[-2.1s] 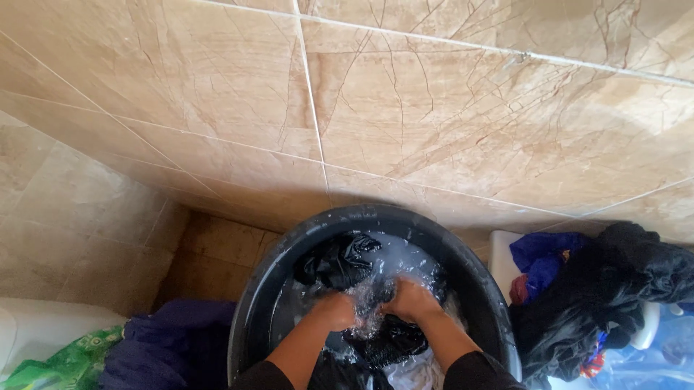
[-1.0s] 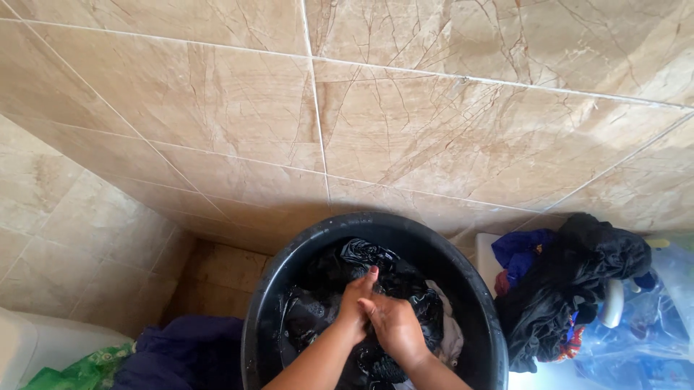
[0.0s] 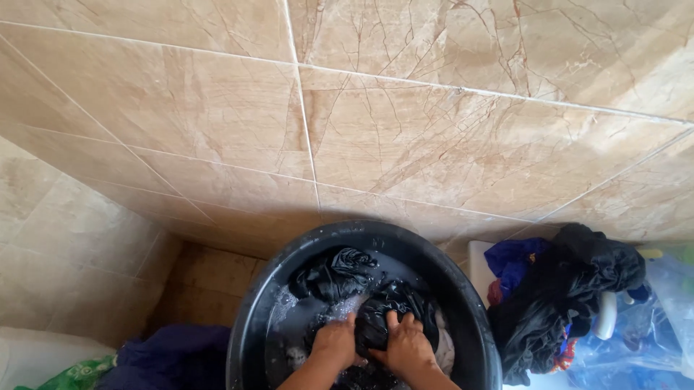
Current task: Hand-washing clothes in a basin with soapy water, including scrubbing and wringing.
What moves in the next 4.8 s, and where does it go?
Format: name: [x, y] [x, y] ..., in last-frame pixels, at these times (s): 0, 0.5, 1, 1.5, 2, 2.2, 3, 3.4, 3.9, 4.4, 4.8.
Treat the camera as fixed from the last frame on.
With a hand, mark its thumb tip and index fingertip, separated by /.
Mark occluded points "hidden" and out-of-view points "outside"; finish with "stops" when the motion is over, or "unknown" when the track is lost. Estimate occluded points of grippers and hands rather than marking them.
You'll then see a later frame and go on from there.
large black satin garment: [385, 320] [378, 333] [373, 326] [375, 341] [379, 336] [390, 322] [379, 333] [379, 324] [382, 322] [397, 326] [384, 310]
left hand: [363, 365]/[349, 318] [356, 345]/[345, 340] [345, 299]/[339, 292] [368, 285]/[369, 304] [377, 322]/[367, 307] [374, 389]/[380, 316] [357, 333]/[353, 316] [348, 321]/[349, 298] [374, 365]/[373, 320] [381, 308]/[376, 297] [386, 286]/[376, 269]
right hand: [373, 353]/[396, 315] [372, 330]/[396, 320] [376, 287]/[390, 279] [366, 322]/[367, 314] [380, 321]/[398, 291] [371, 367]/[391, 309] [371, 302]/[381, 301] [404, 304]/[409, 294] [391, 345]/[386, 323] [418, 282]/[404, 286] [394, 307]/[400, 279]

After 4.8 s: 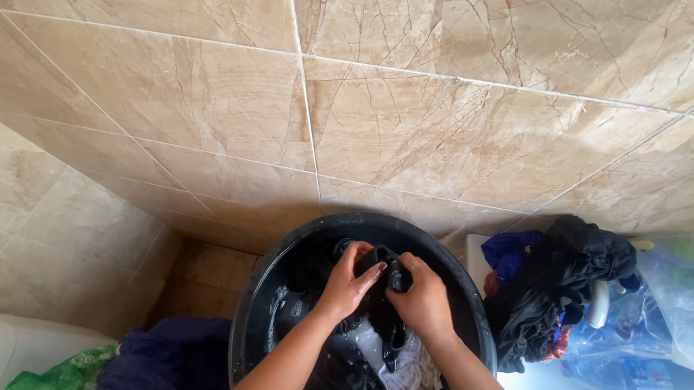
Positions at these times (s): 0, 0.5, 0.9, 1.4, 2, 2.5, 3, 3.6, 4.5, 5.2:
large black satin garment: [382, 290] [378, 299] [378, 302] [378, 310] [383, 304] [384, 296] [373, 313] [379, 312] [387, 299] [369, 313]
left hand: [384, 267]/[374, 253] [367, 348]/[367, 283] [356, 321]/[364, 297] [357, 318]/[367, 287] [382, 315]/[364, 275] [359, 317]/[364, 286] [363, 319]/[355, 313] [384, 306]/[376, 303] [358, 287]/[375, 284] [342, 261]/[376, 270]
right hand: [391, 287]/[398, 261] [370, 338]/[375, 278] [375, 334]/[377, 283] [380, 311]/[379, 269] [390, 306]/[398, 279] [366, 334]/[371, 291] [372, 306]/[377, 291] [372, 348]/[388, 293] [417, 261]/[399, 257] [399, 313]/[388, 316]

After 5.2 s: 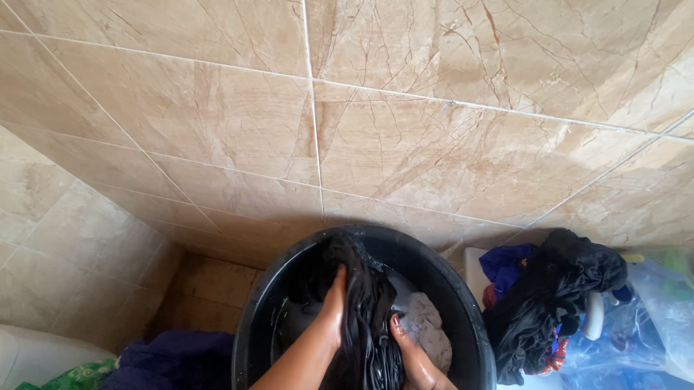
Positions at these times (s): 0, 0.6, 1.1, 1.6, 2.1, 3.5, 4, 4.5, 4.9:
large black satin garment: [367, 320] [384, 325] [386, 326] [390, 339] [381, 332] [395, 271] [398, 254] [403, 267] [403, 273]
left hand: [341, 268]/[374, 278] [368, 263]/[390, 284] [402, 333]/[402, 312] [406, 327]/[410, 320] [401, 339]/[389, 325] [403, 327]/[393, 315] [410, 301]/[409, 264] [363, 276]/[394, 281] [405, 334]/[412, 318]
right hand: [395, 320]/[385, 323] [396, 301]/[384, 292] [390, 283]/[411, 275] [380, 291]/[386, 292] [371, 291]/[375, 286] [374, 290]/[387, 267] [375, 320]/[377, 305] [392, 297]/[393, 276] [397, 297]/[398, 271]

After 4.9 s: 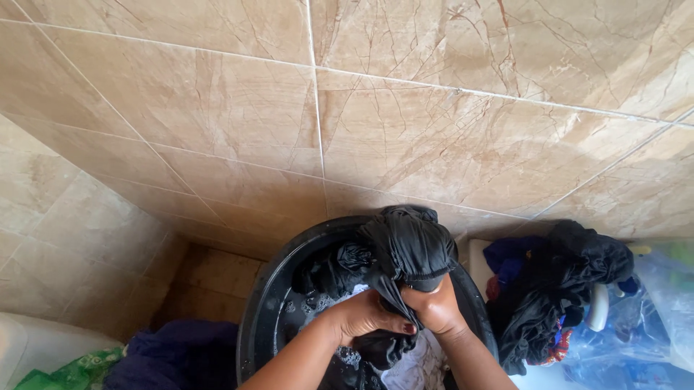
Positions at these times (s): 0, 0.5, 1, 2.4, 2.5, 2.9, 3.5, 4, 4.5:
large black satin garment: [407, 265] [408, 265] [528, 242] [549, 249] [548, 243] [565, 242] [583, 259] stops
black garment with straps: [334, 269] [334, 269] [334, 269] [334, 269] [334, 269] [334, 269] [351, 266] [340, 295] [345, 312]
left hand: [408, 326]/[416, 310] [419, 341]/[421, 312] [437, 295]/[416, 248] [534, 284]/[526, 226] [522, 282]/[520, 227] [467, 265]/[474, 225] [344, 278]/[333, 239] [346, 353]/[367, 344] [353, 384]/[348, 375]
right hand: [401, 290]/[402, 263] [403, 303]/[412, 266] [503, 276]/[520, 257] [561, 271]/[616, 242] [560, 269]/[613, 240] [566, 265]/[623, 235] [393, 276]/[392, 260] [369, 290]/[348, 257] [361, 323]/[368, 304]

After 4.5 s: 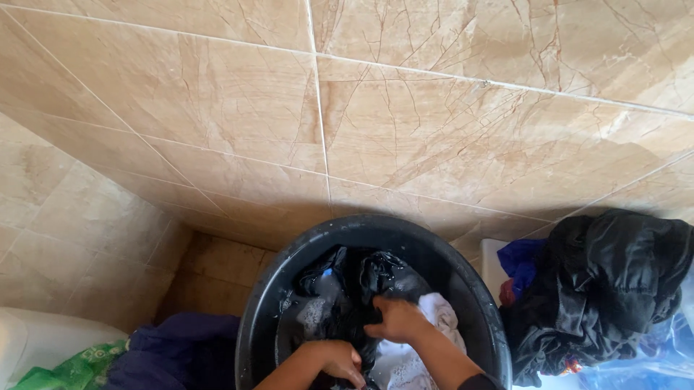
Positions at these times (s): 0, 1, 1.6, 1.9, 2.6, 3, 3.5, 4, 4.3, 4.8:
black garment with straps: [352, 314] [386, 336] [361, 315] [356, 329] [368, 306] [372, 309] [368, 319] [376, 317] [365, 328] [377, 332]
left hand: [360, 389]/[354, 378] [362, 330]/[364, 311] [355, 320]/[347, 291] [348, 325]/[343, 326] [356, 315]/[354, 299] [350, 309]/[350, 294] [362, 276]/[373, 285] [385, 305]/[386, 330] [350, 270]/[368, 277] [402, 283]/[396, 299]
right hand: [369, 329]/[376, 307] [416, 326]/[423, 324] [362, 323]/[363, 295] [370, 319]/[369, 301] [386, 273]/[397, 256] [396, 272]/[396, 265] [386, 292]/[377, 289] [388, 297]/[393, 290] [377, 288]/[371, 284] [386, 262]/[369, 272]

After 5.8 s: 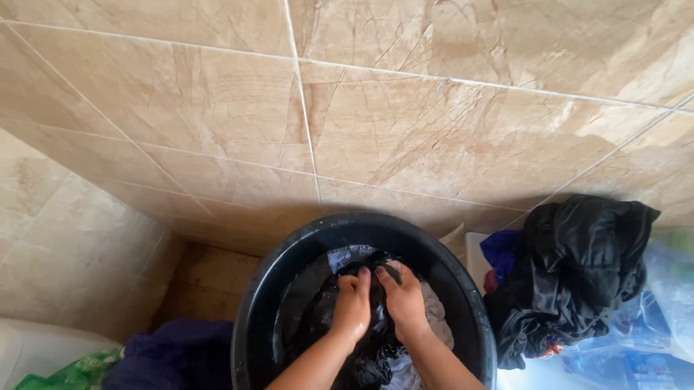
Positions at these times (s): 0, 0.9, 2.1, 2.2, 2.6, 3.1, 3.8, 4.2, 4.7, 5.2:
left hand: [366, 275]/[364, 289] [353, 262]/[349, 273] [357, 265]/[369, 270] [370, 261]/[378, 276] [362, 267]/[372, 286] [323, 249]/[316, 261] [355, 282]/[352, 293] [340, 289]/[333, 294] [344, 270]/[350, 281] [354, 302]/[352, 301]
right hand: [379, 272]/[380, 266] [373, 269]/[369, 266] [380, 271]/[391, 285] [385, 272]/[388, 277] [378, 274]/[390, 290] [425, 251]/[429, 267] [399, 261]/[406, 245] [416, 269]/[423, 251] [379, 283]/[378, 278] [421, 263]/[426, 253]

